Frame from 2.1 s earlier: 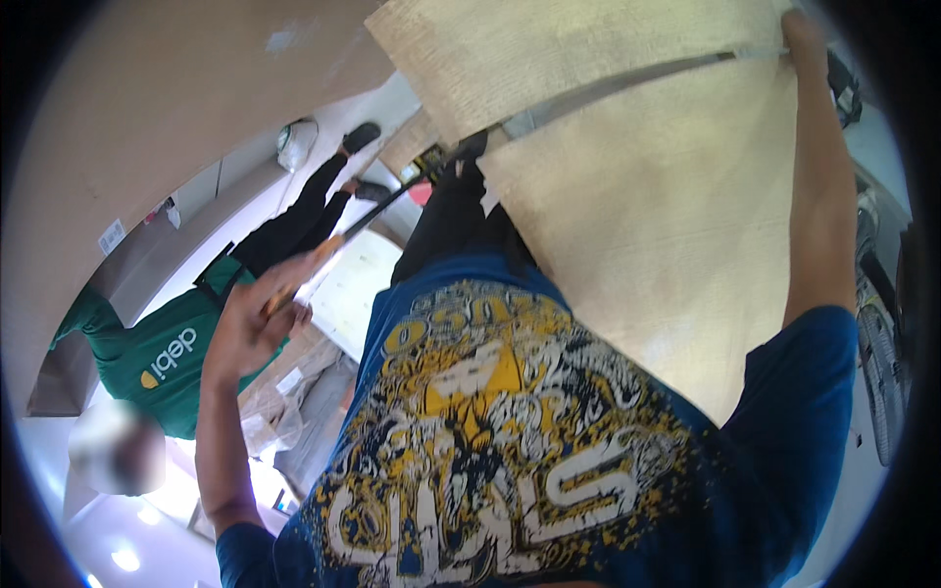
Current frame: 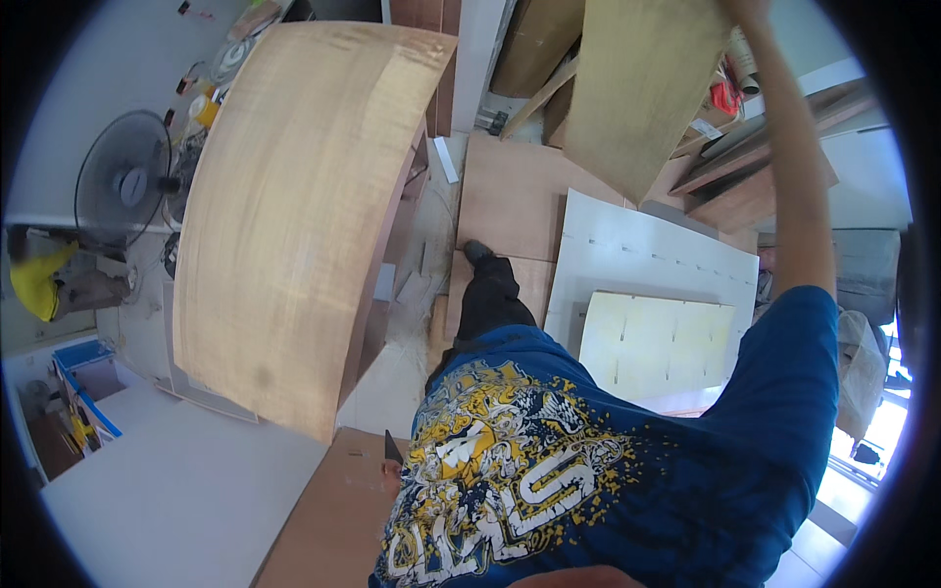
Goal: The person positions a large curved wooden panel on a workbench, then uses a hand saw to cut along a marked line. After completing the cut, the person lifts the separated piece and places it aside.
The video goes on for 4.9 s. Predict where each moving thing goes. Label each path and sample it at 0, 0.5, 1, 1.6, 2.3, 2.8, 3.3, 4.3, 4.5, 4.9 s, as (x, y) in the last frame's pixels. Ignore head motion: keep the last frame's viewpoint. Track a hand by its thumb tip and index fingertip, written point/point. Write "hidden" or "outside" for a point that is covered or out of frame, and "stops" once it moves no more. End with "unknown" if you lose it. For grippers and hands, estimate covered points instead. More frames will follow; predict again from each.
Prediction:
large plywood panel: (294, 220) (294, 220) (294, 220) (294, 220) (294, 220) (294, 220) (294, 220) (296, 216) (295, 215) (244, 176)
small plywood offcut: (644, 88) (595, 126) (573, 119) (552, 94) (552, 94) (552, 94) (552, 94) (552, 94) hidden hidden
hand saw with orange handle: (391, 450) (413, 443) (389, 418) (457, 311) (581, 114) (713, 26) hidden hidden hidden hidden
left hand: (387, 475)/(371, 464) (411, 459)/(391, 448) (395, 450)/(376, 435) (431, 326)/(418, 294) (539, 204)/(537, 157) (551, 138)/(548, 120) (458, 262)/(451, 265) (336, 316)/(338, 306) (320, 314)/(316, 307) (273, 368)/(263, 364)
right hand: outside (615, 82)/(625, 81) (603, 76)/(612, 83) (506, 229)/(503, 236) (551, 164)/(526, 171) (701, 35)/(692, 39) (677, 28)/(680, 37) (431, 47)/(423, 53) (430, 34)/(418, 37) outside

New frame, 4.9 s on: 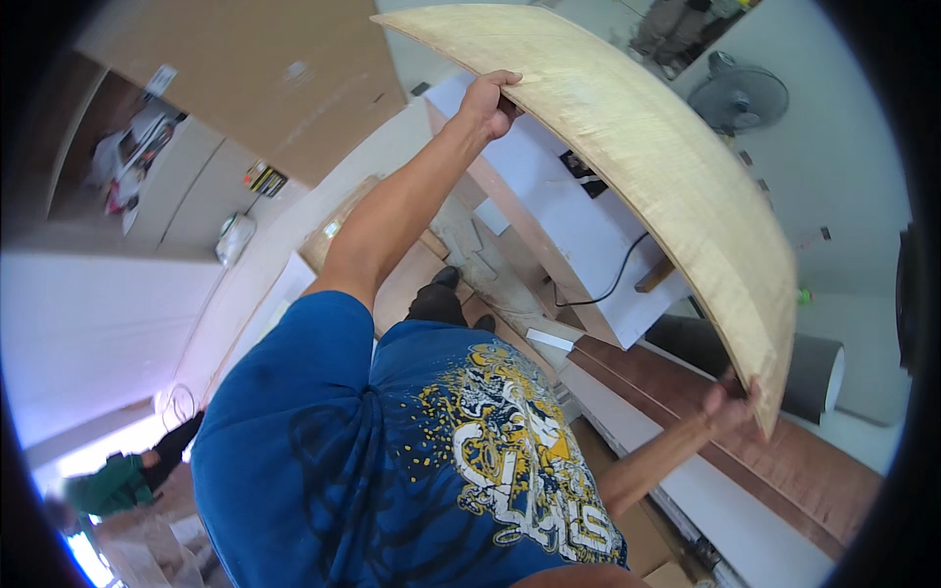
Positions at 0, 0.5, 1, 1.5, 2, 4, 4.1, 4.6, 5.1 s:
large plywood panel: (662, 169) (555, 154) (371, 259) (309, 289) (275, 316) (417, 492) (426, 495) (443, 481) (435, 476)
left hand: (517, 75)/(523, 71) (341, 252)/(350, 225) (309, 392)/(313, 375) (310, 422)/(316, 409) (331, 441)/(336, 431) (518, 441)/(510, 440) (517, 444)/(507, 443) (455, 479)/(449, 477) (468, 482)/(460, 479)
right hand: (759, 381)/(765, 369) (843, 320)/(845, 284) (559, 110)/(558, 79) (310, 132)/(325, 104) (210, 169)/(215, 162) (313, 544)/(313, 537) (335, 551)/(334, 543) (368, 522)/(364, 517) (377, 377)/(374, 373)

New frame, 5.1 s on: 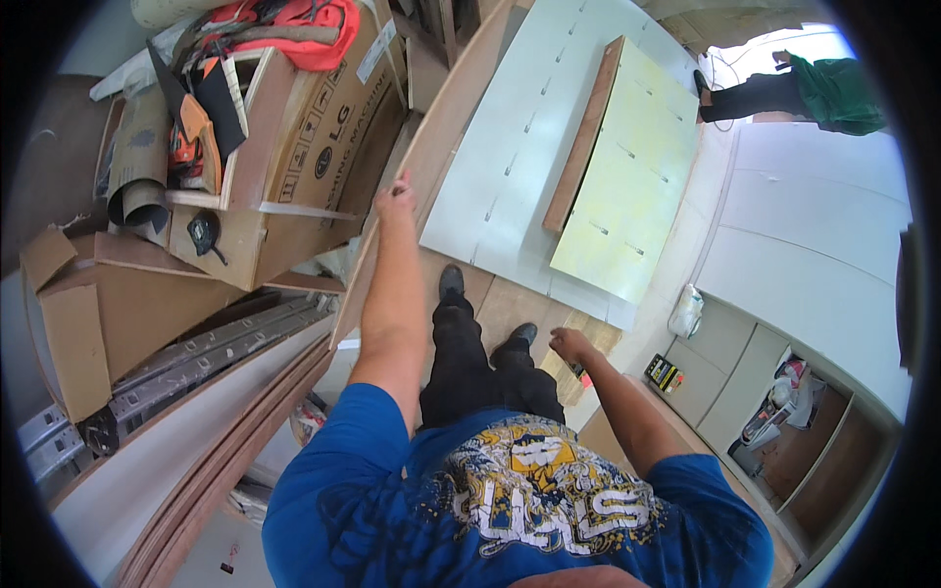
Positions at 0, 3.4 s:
large plywood panel: (416, 169) (755, 577)
left hand: (373, 191)/(382, 181) outside/(800, 564)

